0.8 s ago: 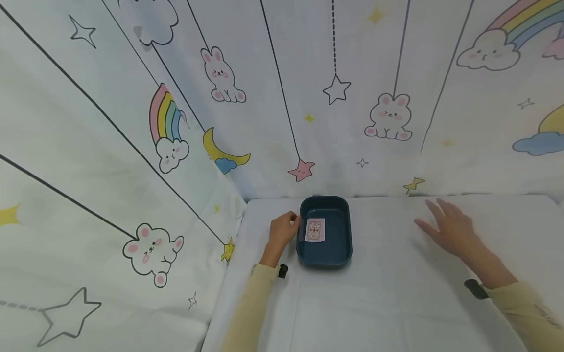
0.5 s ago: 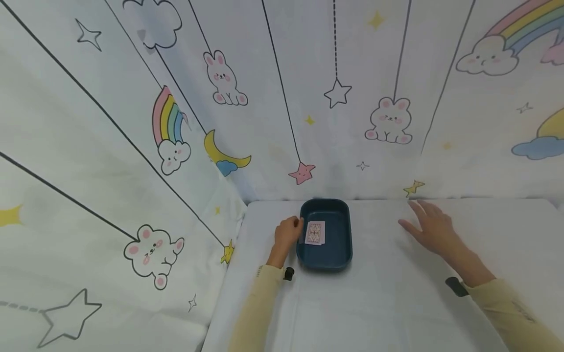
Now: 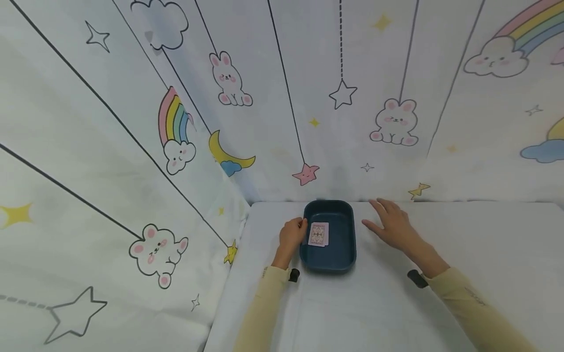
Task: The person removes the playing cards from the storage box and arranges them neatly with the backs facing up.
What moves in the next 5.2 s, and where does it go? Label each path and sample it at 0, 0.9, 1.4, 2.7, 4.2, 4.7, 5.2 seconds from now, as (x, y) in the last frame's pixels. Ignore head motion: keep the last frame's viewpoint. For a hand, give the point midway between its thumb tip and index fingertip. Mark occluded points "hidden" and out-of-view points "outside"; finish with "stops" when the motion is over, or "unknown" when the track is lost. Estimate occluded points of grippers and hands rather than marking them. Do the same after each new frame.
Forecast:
pink-backed playing card: (318, 234) (318, 234) (317, 234) (323, 227) (375, 230) (377, 235) (377, 238)
right hand: (371, 212) (321, 220) (319, 227) (330, 218) (381, 221) (383, 227) (382, 229)

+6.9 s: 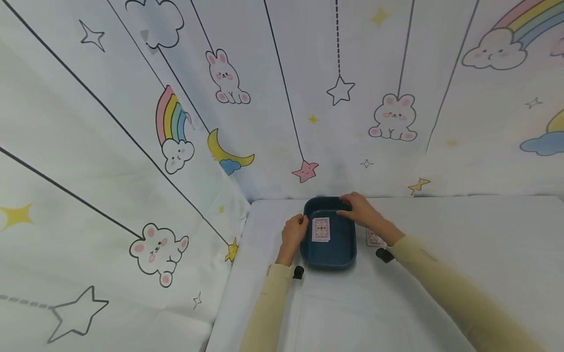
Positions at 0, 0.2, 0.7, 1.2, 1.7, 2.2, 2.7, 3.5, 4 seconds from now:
pink-backed playing card: (321, 229) (321, 229) (319, 230) (319, 229) (319, 227) (319, 227) (321, 224) (348, 220) (373, 225)
right hand: (341, 207) (328, 208) (323, 225) (326, 228) (325, 217) (324, 217) (327, 212) (357, 211) (382, 216)

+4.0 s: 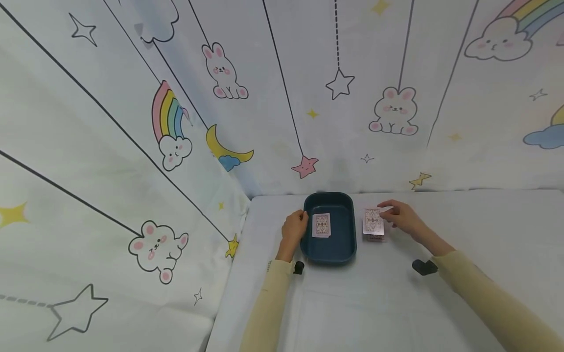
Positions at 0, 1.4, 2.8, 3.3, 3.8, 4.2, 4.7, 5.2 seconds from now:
pink-backed playing card: (374, 221) (398, 229) stops
right hand: (382, 211) (405, 222) (355, 207) (324, 212) (323, 220) (326, 223) (326, 218) (325, 215)

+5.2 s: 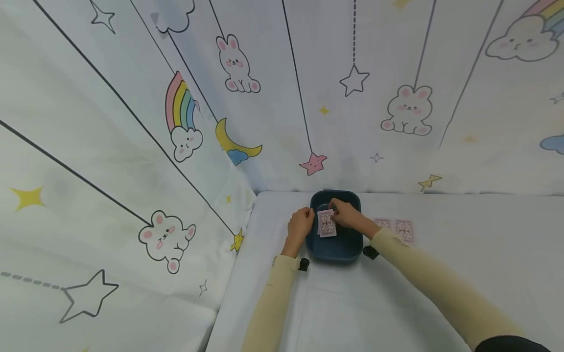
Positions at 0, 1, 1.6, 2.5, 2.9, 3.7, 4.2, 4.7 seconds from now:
pink-backed playing card: (327, 224) (352, 219) (378, 220) (418, 227) (431, 232) stops
right hand: (332, 214) (359, 210) (386, 211) (427, 220) (439, 224) (437, 223) (421, 211) (388, 208)

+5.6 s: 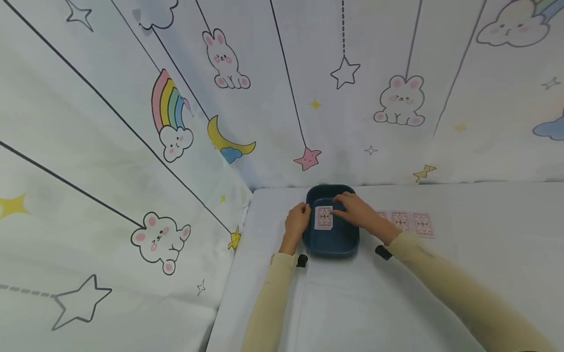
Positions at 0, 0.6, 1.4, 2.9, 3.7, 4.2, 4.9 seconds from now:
pink-backed playing card: (323, 217) (323, 217) (322, 217) (335, 212) (349, 213) (362, 213) (382, 212)
right hand: (335, 208) (322, 207) (330, 217) (343, 202) (357, 202) (371, 202) (390, 200)

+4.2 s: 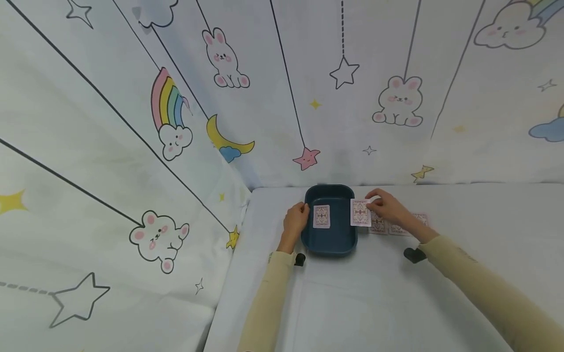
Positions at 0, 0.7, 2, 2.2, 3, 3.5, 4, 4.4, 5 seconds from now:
pink-backed playing card: (360, 212) (380, 212) (417, 218) (424, 218) (445, 224) (444, 227) (444, 228) (444, 228) hidden
right hand: (370, 202) (388, 200) (426, 206) (434, 206) (456, 215) (455, 218) (446, 210) (420, 201) (383, 196)

